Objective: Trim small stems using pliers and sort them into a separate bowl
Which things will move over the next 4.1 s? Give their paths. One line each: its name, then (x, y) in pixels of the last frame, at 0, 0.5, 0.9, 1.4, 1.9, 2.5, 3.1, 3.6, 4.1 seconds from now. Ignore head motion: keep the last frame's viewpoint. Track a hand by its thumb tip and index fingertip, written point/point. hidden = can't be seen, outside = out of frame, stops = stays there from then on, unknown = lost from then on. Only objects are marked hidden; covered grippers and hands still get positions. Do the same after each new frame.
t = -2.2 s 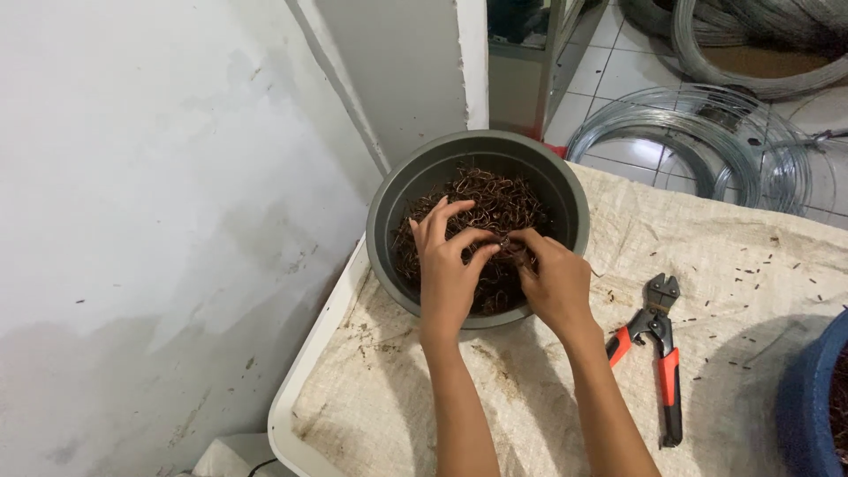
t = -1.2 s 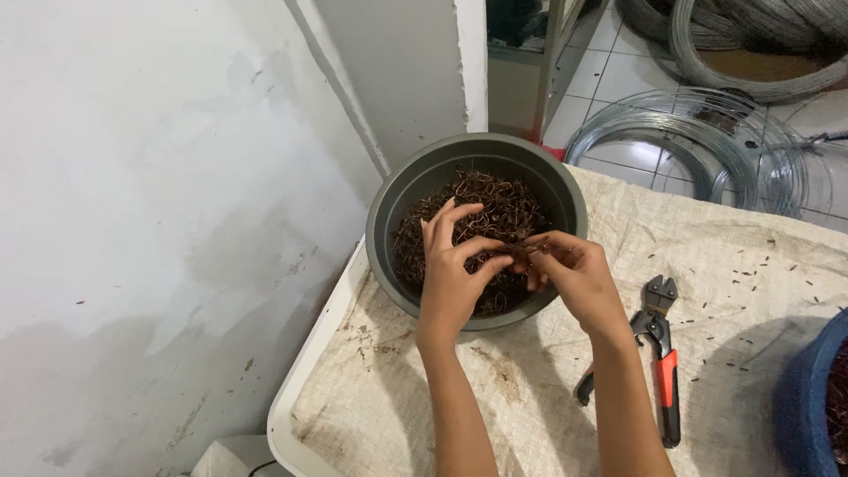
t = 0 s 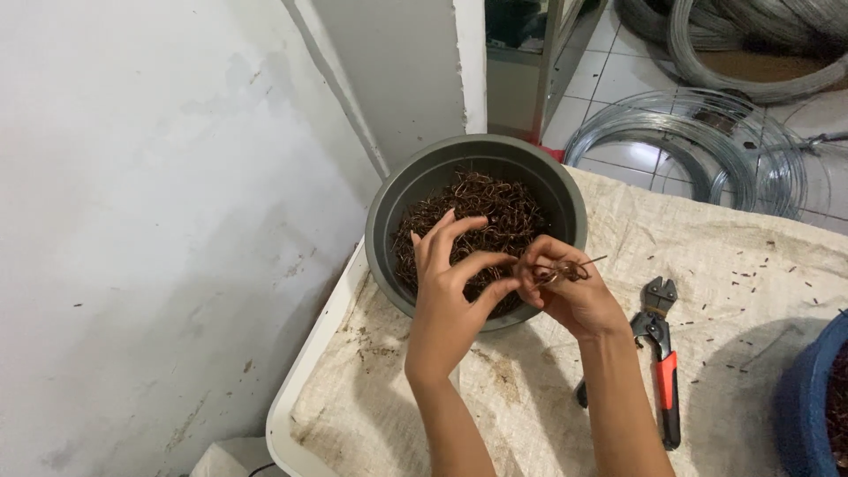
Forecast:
small clump of brown wiry stems: (554, 270) (518, 246) (529, 254) (709, 299) outside hidden hidden hidden hidden
left hand: (526, 278)/(512, 263) (515, 267)/(494, 248) (522, 257)/(508, 253) (705, 314)/(690, 302) outside (591, 284)/(575, 258) (485, 276)/(473, 259) (483, 270)/(473, 261) (483, 254)/(479, 246)
right hand: (535, 271)/(525, 259) (532, 255)/(531, 240) (532, 263)/(528, 250) (719, 304)/(716, 289) outside (591, 293)/(595, 263) (519, 278)/(513, 253) (512, 267)/(511, 244) (517, 239)/(518, 234)

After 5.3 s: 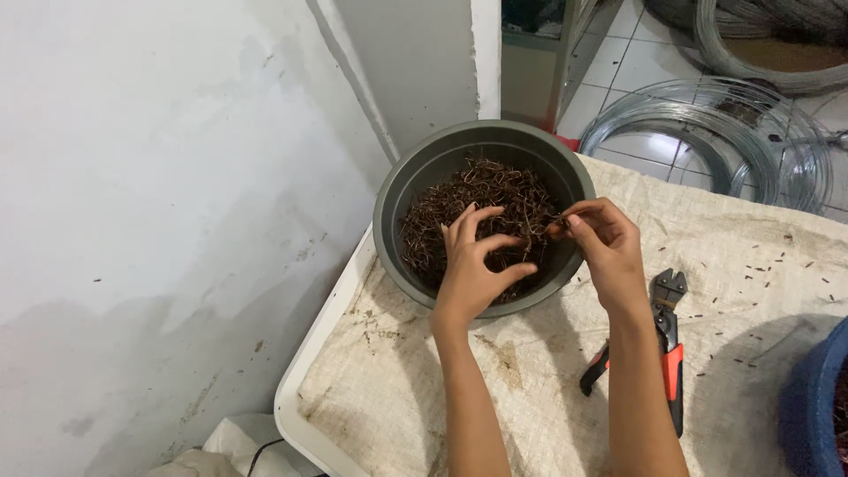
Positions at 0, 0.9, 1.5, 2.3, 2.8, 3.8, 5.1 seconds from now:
small clump of brown wiry stems: (541, 232) (526, 230) (513, 227) (510, 231) (511, 231) (563, 223) hidden
left hand: (541, 265)/(523, 244) (501, 229)/(492, 223) (491, 227)/(483, 225) (489, 227)/(485, 225) (491, 227)/(485, 224) (552, 238)/(544, 232) (845, 324)/(837, 299)
right hand: (568, 218)/(565, 212) (555, 225)/(555, 213) (545, 228)/(541, 221) (535, 231)/(532, 226) (538, 230)/(536, 223) (577, 231)/(577, 226) outside

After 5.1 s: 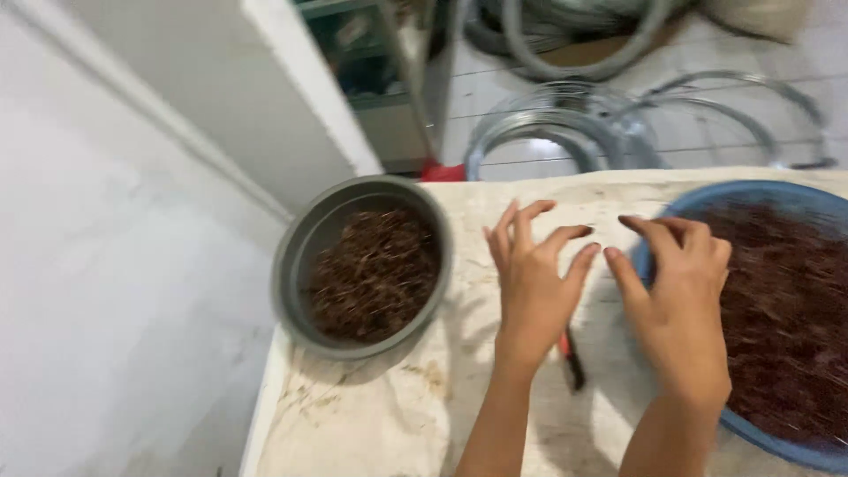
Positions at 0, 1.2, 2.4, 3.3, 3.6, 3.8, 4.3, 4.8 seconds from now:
black and orange cutting pliers: (562, 334) (562, 334) (562, 334) (562, 334) (562, 334) (535, 300) (527, 299) (538, 281)
bent brown wiry stem: hidden hidden hidden (460, 266) (494, 272) (490, 271) stops
left hand: (597, 249)/(589, 233) (356, 288)/(349, 291) (353, 278)/(349, 281) (451, 249)/(443, 244) (493, 257)/(481, 253) (487, 252)/(477, 252) (486, 247)/(473, 255) (478, 243)/(467, 254)
right hand: (611, 253)/(626, 216) (415, 260)/(414, 242) (395, 246)/(399, 241) (475, 276)/(472, 273) (530, 282)/(570, 294) (513, 308)/(559, 297) (503, 317)/(545, 290) (532, 277)/(531, 269)

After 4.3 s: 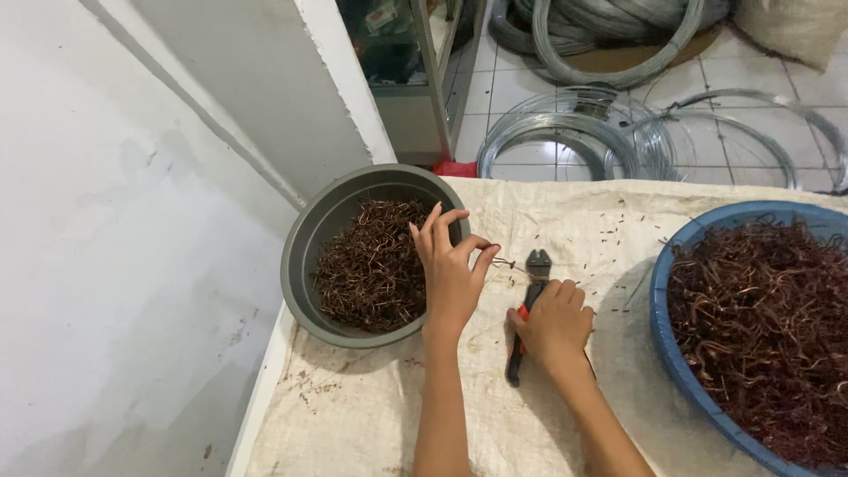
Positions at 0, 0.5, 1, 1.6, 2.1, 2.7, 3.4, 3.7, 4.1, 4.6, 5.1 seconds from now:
black and orange cutting pliers: (535, 302) (550, 285) (540, 263) (565, 268) (548, 281) (555, 280) (555, 279) (547, 280) (541, 279) (533, 277) (534, 284)
bent brown wiry stem: (507, 264) (503, 265) (503, 261) (494, 257) (496, 258) (509, 238) (524, 235) (514, 237) (506, 235) (496, 233) (490, 238)
left hand: (502, 246)/(488, 253) (495, 241)/(482, 251) (491, 235)/(481, 246) (481, 232)/(472, 244) (481, 231)/(472, 244) (487, 230)/(482, 239) (512, 238)/(504, 244) (499, 239)/(492, 245) (495, 236)/(487, 242) (484, 234)/(477, 239) (477, 232)/(469, 240)
right hand: (508, 318)/(554, 295) (543, 280)/(542, 272) (541, 261)/(536, 254) (561, 285)/(563, 249) (542, 307)/(541, 308) (536, 305)/(538, 308) (535, 306)/(539, 307) (534, 307)/(534, 310) (531, 305)/(529, 310) (521, 302)/(522, 304) (531, 313)/(526, 314)

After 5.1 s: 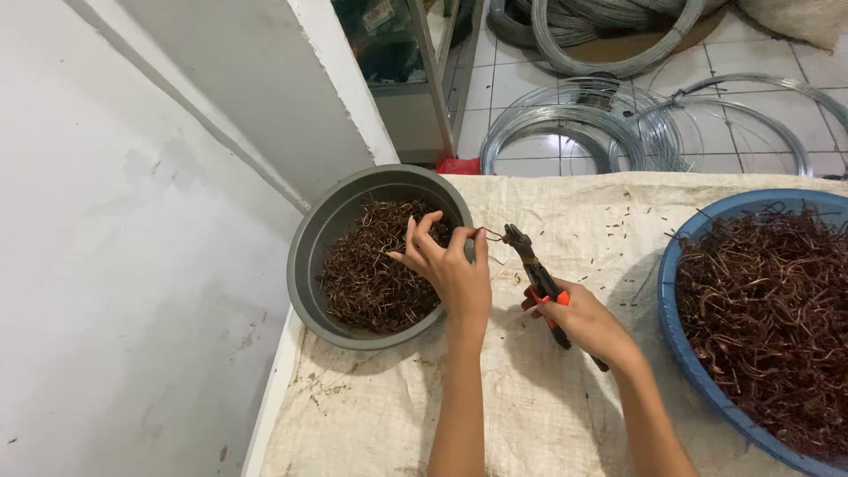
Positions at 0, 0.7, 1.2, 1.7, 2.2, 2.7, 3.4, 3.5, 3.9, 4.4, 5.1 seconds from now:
black and orange cutting pliers: (541, 281) (542, 279) (540, 278) (537, 278) (537, 283) (555, 244) (561, 245) (563, 245) (569, 245) (563, 259) (554, 266)
bent brown wiry stem: (494, 236) (498, 234) (506, 233) (494, 227) (486, 224) (491, 228) (540, 250) (551, 262) (530, 245) (516, 231) (504, 223)
left hand: (482, 231)/(474, 238) (492, 235)/(483, 234) (509, 239)/(501, 233) (500, 236)/(497, 236) (489, 238)/(488, 235) (494, 240)/(490, 235) (542, 257)/(540, 258) (555, 270)/(550, 263) (528, 254)/(521, 249) (520, 240)/(512, 240) (507, 236)/(500, 243)
right hand: (539, 310)/(533, 311) (534, 304)/(531, 306) (533, 301)/(528, 303) (533, 305)/(528, 303) (542, 321)/(541, 318) (548, 282)/(551, 279) (555, 282)/(551, 274) (557, 280)/(551, 272) (561, 281)/(556, 270) (554, 294)/(547, 280) (562, 299)/(557, 270)

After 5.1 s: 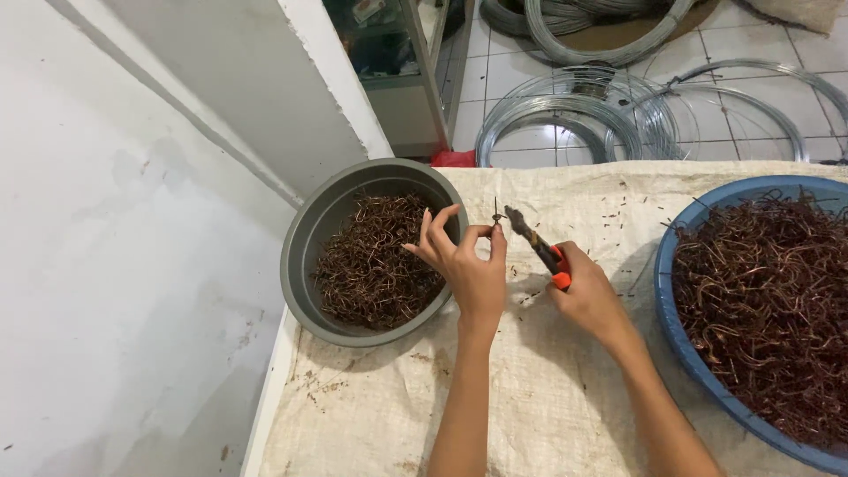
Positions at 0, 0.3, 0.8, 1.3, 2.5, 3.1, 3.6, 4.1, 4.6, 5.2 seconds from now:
black and orange cutting pliers: (549, 258) (541, 258) (541, 258) (543, 262) (546, 255) (549, 263) (545, 258) (530, 267) (528, 269) (541, 266)
bent brown wiry stem: (497, 216) (494, 218) (496, 221) (492, 223) (480, 223) (484, 224) (483, 224) (483, 225) (475, 225) (484, 223)
left hand: (500, 230)/(493, 237) (497, 232)/(493, 238) (500, 236)/(497, 231) (498, 232)/(494, 229) (487, 232)/(478, 235) (489, 234)/(480, 234) (490, 233)/(479, 234) (487, 233)/(476, 233) (481, 236)/(470, 235) (494, 231)/(482, 232)
right hand: (557, 291)/(552, 262) (547, 292)/(548, 260) (548, 285)/(552, 258) (547, 287)/(547, 260) (549, 282)/(550, 263) (546, 289)/(558, 304) (545, 291)/(550, 290) (535, 301)/(536, 287) (534, 301)/(532, 286) (548, 302)/(539, 286)

